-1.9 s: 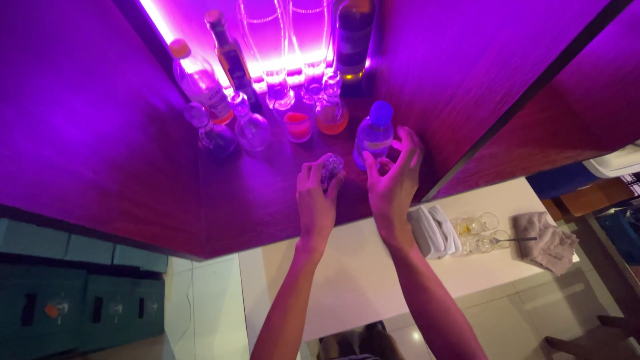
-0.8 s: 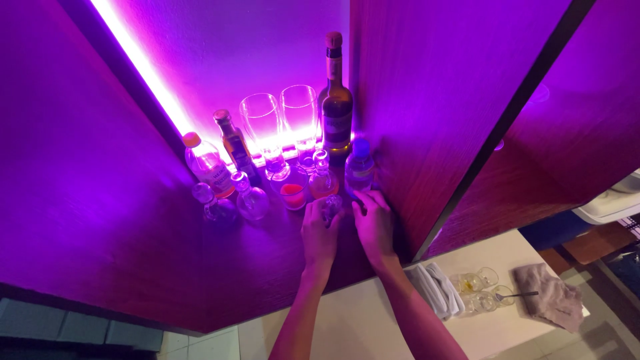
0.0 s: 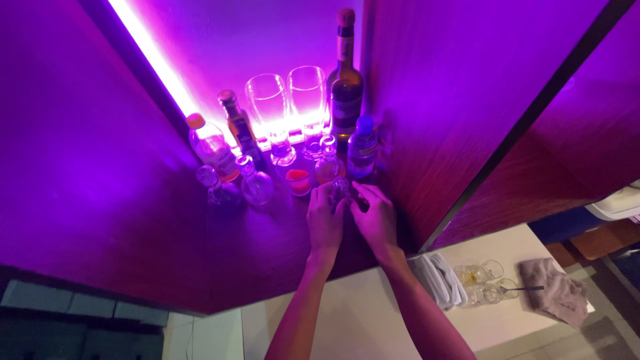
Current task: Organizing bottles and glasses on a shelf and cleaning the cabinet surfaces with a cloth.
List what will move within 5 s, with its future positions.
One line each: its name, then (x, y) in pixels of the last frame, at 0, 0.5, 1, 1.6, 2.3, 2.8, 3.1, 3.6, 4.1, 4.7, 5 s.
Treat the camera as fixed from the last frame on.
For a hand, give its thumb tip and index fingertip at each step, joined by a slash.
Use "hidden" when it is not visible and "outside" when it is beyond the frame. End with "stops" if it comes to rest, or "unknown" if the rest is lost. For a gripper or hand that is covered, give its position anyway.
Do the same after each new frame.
small glass shaker: (340, 192) (309, 206) (238, 233) (226, 231) stops
clear shot glass: (487, 295) (487, 295) (487, 295) (487, 295) (487, 295) (487, 295) (487, 295) (487, 295) (495, 305) stops
shot glass with small fork: (506, 289) (506, 289) (506, 289) (506, 289) (506, 289) (506, 289) (506, 289) (506, 289) (512, 300) (513, 302) (516, 306)
left hand: (346, 201)/(333, 182) (311, 214)/(299, 197) (244, 247)/(221, 242) (254, 260)/(241, 247) (414, 278)/(409, 262) (513, 314)/(506, 292) (534, 325)/(526, 303) (521, 319)/(515, 287) (515, 312)/(512, 285) (515, 311)/(514, 287) (517, 315)/(516, 290)
right hand: (350, 202)/(355, 180) (317, 220)/(319, 197) (247, 245)/(243, 219) (259, 253)/(250, 235) (416, 276)/(413, 256) (519, 307)/(521, 288) (545, 323)/(547, 308) (541, 311)/(550, 292) (523, 306)/(529, 280) (521, 305)/(531, 283) (524, 310)/(535, 285)

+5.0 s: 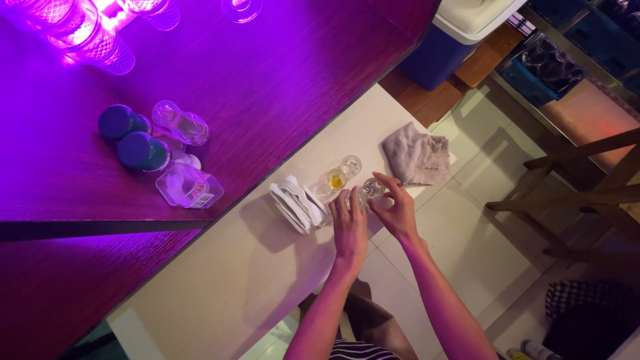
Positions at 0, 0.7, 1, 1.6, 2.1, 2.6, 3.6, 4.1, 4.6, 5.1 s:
clear shot glass: (356, 198) (334, 220) (269, 250) (74, 326) (7, 302) outside outside outside stops
shot glass with small fork: (373, 189) (377, 200) (319, 223) (126, 281) (40, 267) outside outside outside stops
left hand: (362, 210)/(355, 186) (346, 234)/(319, 207) (269, 277)/(225, 254) outside outside outside outside outside (210, 251)/(197, 241) (345, 193)/(324, 171)
right hand: (369, 202)/(375, 172) (366, 220)/(377, 184) (298, 262)/(297, 215) (62, 359)/outside outside outside outside outside (218, 254)/(214, 205) (353, 178)/(352, 138)

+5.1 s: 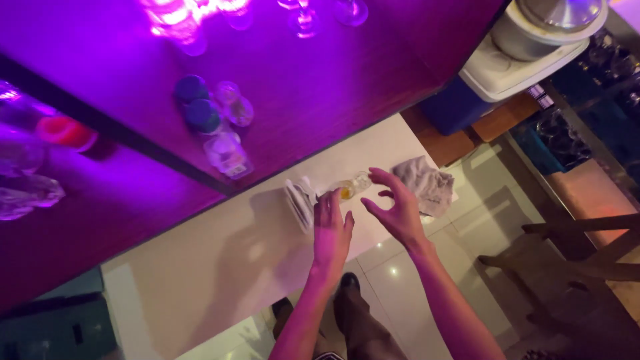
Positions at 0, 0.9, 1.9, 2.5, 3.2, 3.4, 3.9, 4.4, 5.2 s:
shot glass with yellow liquid: (345, 191) (347, 189) (293, 228) (98, 240) (77, 179) (78, 168) (65, 161) (58, 147) (66, 148)
clear shot glass: (362, 181) (365, 184) (327, 215) (139, 220) (103, 164) (102, 153) (99, 144) (97, 131) (101, 132)
left hand: (350, 214)/(338, 189) (356, 202)/(346, 178) (304, 246)/(275, 210) (81, 266)/(5, 237) (56, 194)/outside (55, 183)/(1, 158) (46, 190)/(7, 190) (27, 171)/(21, 178) (176, 233)/(163, 233)
right hand: (362, 201)/(370, 168) (366, 193)/(359, 164) (314, 241)/(315, 188) (86, 265)/(59, 201) (46, 194)/(28, 135) (56, 179)/(42, 122) (65, 171)/(72, 135) (69, 156)/(80, 123) (181, 225)/(196, 196)

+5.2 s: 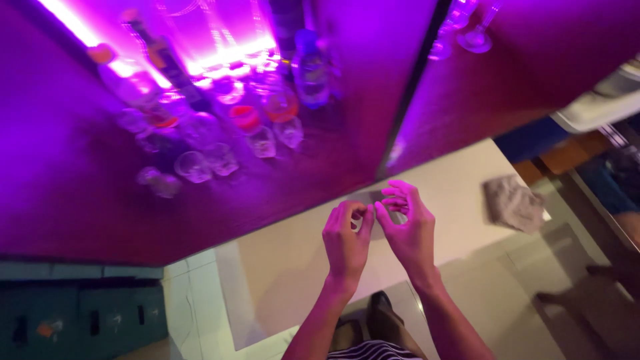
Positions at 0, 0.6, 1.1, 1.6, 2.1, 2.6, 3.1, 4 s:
white holder with neat napkins: (398, 205) (398, 205) (401, 209) (399, 205) (397, 217) (387, 227) (385, 232) (373, 240)
left hand: (374, 211)/(363, 211) (422, 222)/(407, 208) (431, 228)/(398, 199) (426, 220)/(391, 187) (417, 235)/(391, 201) (413, 255)/(377, 227) (393, 251)/(373, 230) (380, 262)/(360, 238)
right hand: (375, 205)/(391, 181) (439, 214)/(446, 193) (437, 220)/(434, 187) (435, 219)/(426, 177) (439, 231)/(430, 183) (411, 236)/(412, 212) (411, 237)/(399, 226) (400, 276)/(385, 230)

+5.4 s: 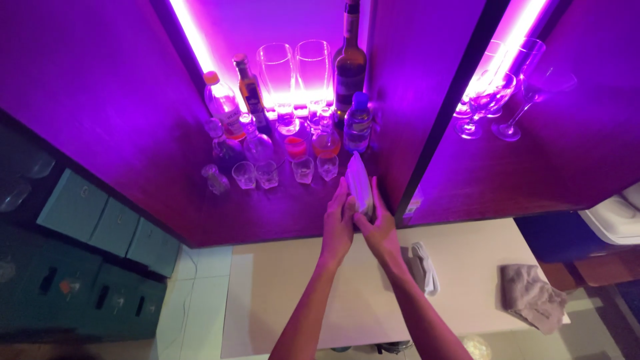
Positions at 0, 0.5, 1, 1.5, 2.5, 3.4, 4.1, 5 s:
white holder with neat napkins: (359, 186) (359, 187) (363, 172) (356, 165) stops
white holder with crumpled napkins: (425, 267) (425, 267) (425, 267) (425, 267) (425, 267) (436, 275) (415, 281) (265, 236)
left hand: (352, 197)/(341, 178) (356, 214)/(348, 199) (359, 195)/(352, 183) (367, 222)/(361, 211) (443, 279)/(437, 268) (434, 293)/(427, 274) (413, 298)/(402, 277) (254, 261)/(250, 236)
right hand: (356, 216)/(377, 178) (354, 228)/(380, 196) (358, 217)/(380, 189) (370, 245)/(385, 210) (462, 292)/(472, 264) (444, 297)/(448, 273) (419, 314)/(424, 274) (260, 279)/(264, 235)

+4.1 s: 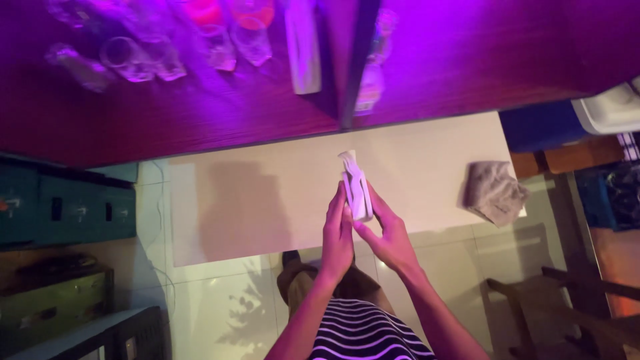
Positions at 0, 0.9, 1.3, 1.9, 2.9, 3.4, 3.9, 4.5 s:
white holder with crumpled napkins: (356, 187) (134, 144) (80, 111) (68, 97) (62, 95) (53, 96) (64, 94) (48, 93)
left hand: (348, 209)/(342, 183) (116, 182)/(106, 146) (45, 142)/(55, 110) (52, 146)/(37, 122) (58, 142)/(27, 123) (58, 154)/(25, 137) (80, 157)/(46, 134) (32, 156)/(49, 133)
right hand: (353, 224)/(367, 181) (123, 208)/(121, 146) (61, 160)/(63, 105) (83, 148)/(74, 95) (82, 144)/(69, 99) (79, 143)/(65, 106) (77, 138)/(65, 104) (78, 142)/(65, 114)

